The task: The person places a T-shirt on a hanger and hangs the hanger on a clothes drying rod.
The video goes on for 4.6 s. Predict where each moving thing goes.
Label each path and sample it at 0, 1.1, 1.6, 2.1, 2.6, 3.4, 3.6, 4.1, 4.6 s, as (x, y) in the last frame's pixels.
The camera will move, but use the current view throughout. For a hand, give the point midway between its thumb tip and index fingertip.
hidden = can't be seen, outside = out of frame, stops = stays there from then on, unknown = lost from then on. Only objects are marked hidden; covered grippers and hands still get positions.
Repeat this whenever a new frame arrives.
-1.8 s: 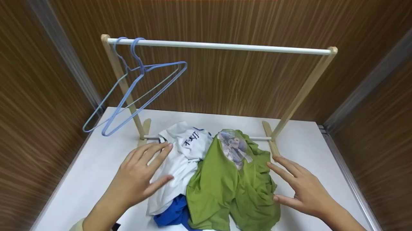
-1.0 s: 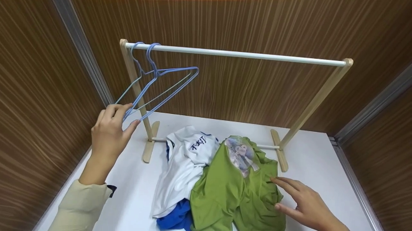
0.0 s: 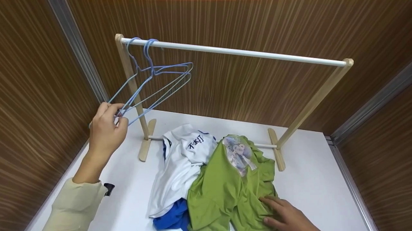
light blue wire hanger: (155, 87) (164, 85) (172, 93) (176, 112) (188, 136) (191, 144) (191, 145) (191, 144) (197, 150)
green printed T-shirt: (233, 183) (233, 183) (233, 183) (233, 183) (233, 183) (234, 187) (238, 187) (241, 188) (243, 189)
left hand: (127, 110) (139, 112) (142, 126) (143, 149) (157, 170) (162, 180) (163, 180) (163, 180) (169, 184)
right hand: (266, 206) (266, 201) (262, 199) (250, 191) (241, 196) (249, 189) (259, 185) (269, 194) (262, 200)

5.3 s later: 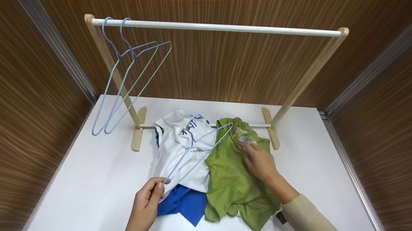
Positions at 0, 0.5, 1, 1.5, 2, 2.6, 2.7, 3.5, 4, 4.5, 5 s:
light blue wire hanger: (196, 148) (200, 147) (198, 147) (196, 149) (193, 149) (197, 151) (198, 151) (200, 154) (206, 149) (206, 145) (208, 145)
left hand: (169, 180) (172, 180) (171, 181) (170, 184) (168, 184) (172, 184) (172, 184) (176, 184) (182, 178) (184, 174) (187, 174)
right hand: (245, 146) (257, 155) (254, 156) (237, 130) (235, 131) (236, 133) (237, 133) (240, 127) (238, 129) (236, 131) (232, 135)

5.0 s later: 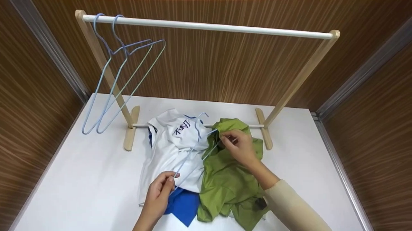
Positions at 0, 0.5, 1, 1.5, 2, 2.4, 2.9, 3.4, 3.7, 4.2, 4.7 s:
light blue wire hanger: (202, 145) (207, 145) (208, 145) (207, 144) (209, 146) (211, 146) (213, 146) (215, 147) (217, 146) (219, 145) (223, 146)
left hand: (179, 174) (184, 174) (187, 174) (184, 175) (184, 178) (187, 177) (190, 177) (194, 178) (197, 177) (200, 178) (187, 170)
right hand: (225, 135) (222, 141) (220, 146) (223, 142) (236, 124) (230, 126) (222, 133) (218, 138) (218, 138) (219, 138) (228, 135)

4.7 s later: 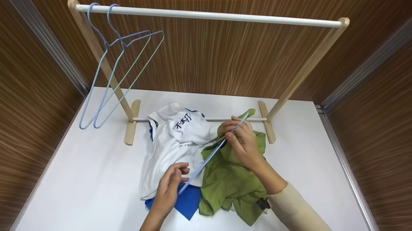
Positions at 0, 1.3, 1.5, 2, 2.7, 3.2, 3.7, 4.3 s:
light blue wire hanger: (225, 141) (237, 148) (237, 149) (238, 148) (243, 143) (245, 139) (247, 138) (250, 139)
green printed T-shirt: (232, 170) (235, 172) (235, 172) (235, 172) (236, 170) (240, 169) stops
left hand: (187, 165) (214, 159) (215, 156) (214, 163) (213, 168) (221, 180) (222, 188) (218, 192)
right hand: (230, 130) (244, 134) (244, 135) (246, 133) (251, 128) (254, 121) (258, 118) (262, 117)

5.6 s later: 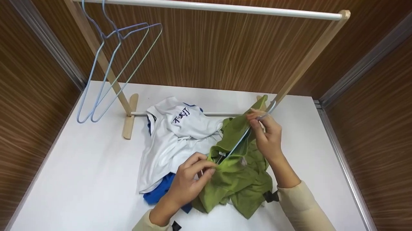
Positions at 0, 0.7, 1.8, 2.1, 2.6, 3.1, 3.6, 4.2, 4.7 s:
light blue wire hanger: (247, 132) (236, 138) (236, 140) (233, 137) (231, 136) (231, 140) (229, 141) (224, 141) (224, 141)
left hand: (219, 166) (223, 147) (232, 151) (229, 149) (224, 153) (221, 159) (218, 162) (214, 163) (214, 164)
right hand: (255, 117) (239, 129) (243, 126) (253, 118) (265, 106) (264, 106) (267, 104) (277, 104) (280, 102)

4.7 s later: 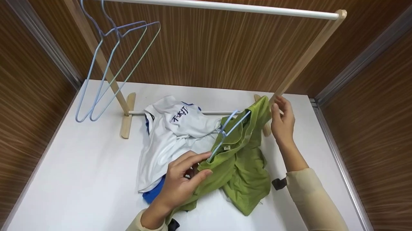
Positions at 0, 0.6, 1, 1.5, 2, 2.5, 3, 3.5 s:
light blue wire hanger: (225, 139) (228, 138) (235, 129) (250, 118) (258, 110) (255, 113) (245, 120) (236, 120)
left hand: (215, 162) (217, 161) (211, 158) (195, 161) (189, 162) (189, 159) (214, 147) (205, 151)
right hand: (278, 100) (248, 116) (256, 106) (273, 98) (282, 93) (279, 95) (272, 100) (291, 95)

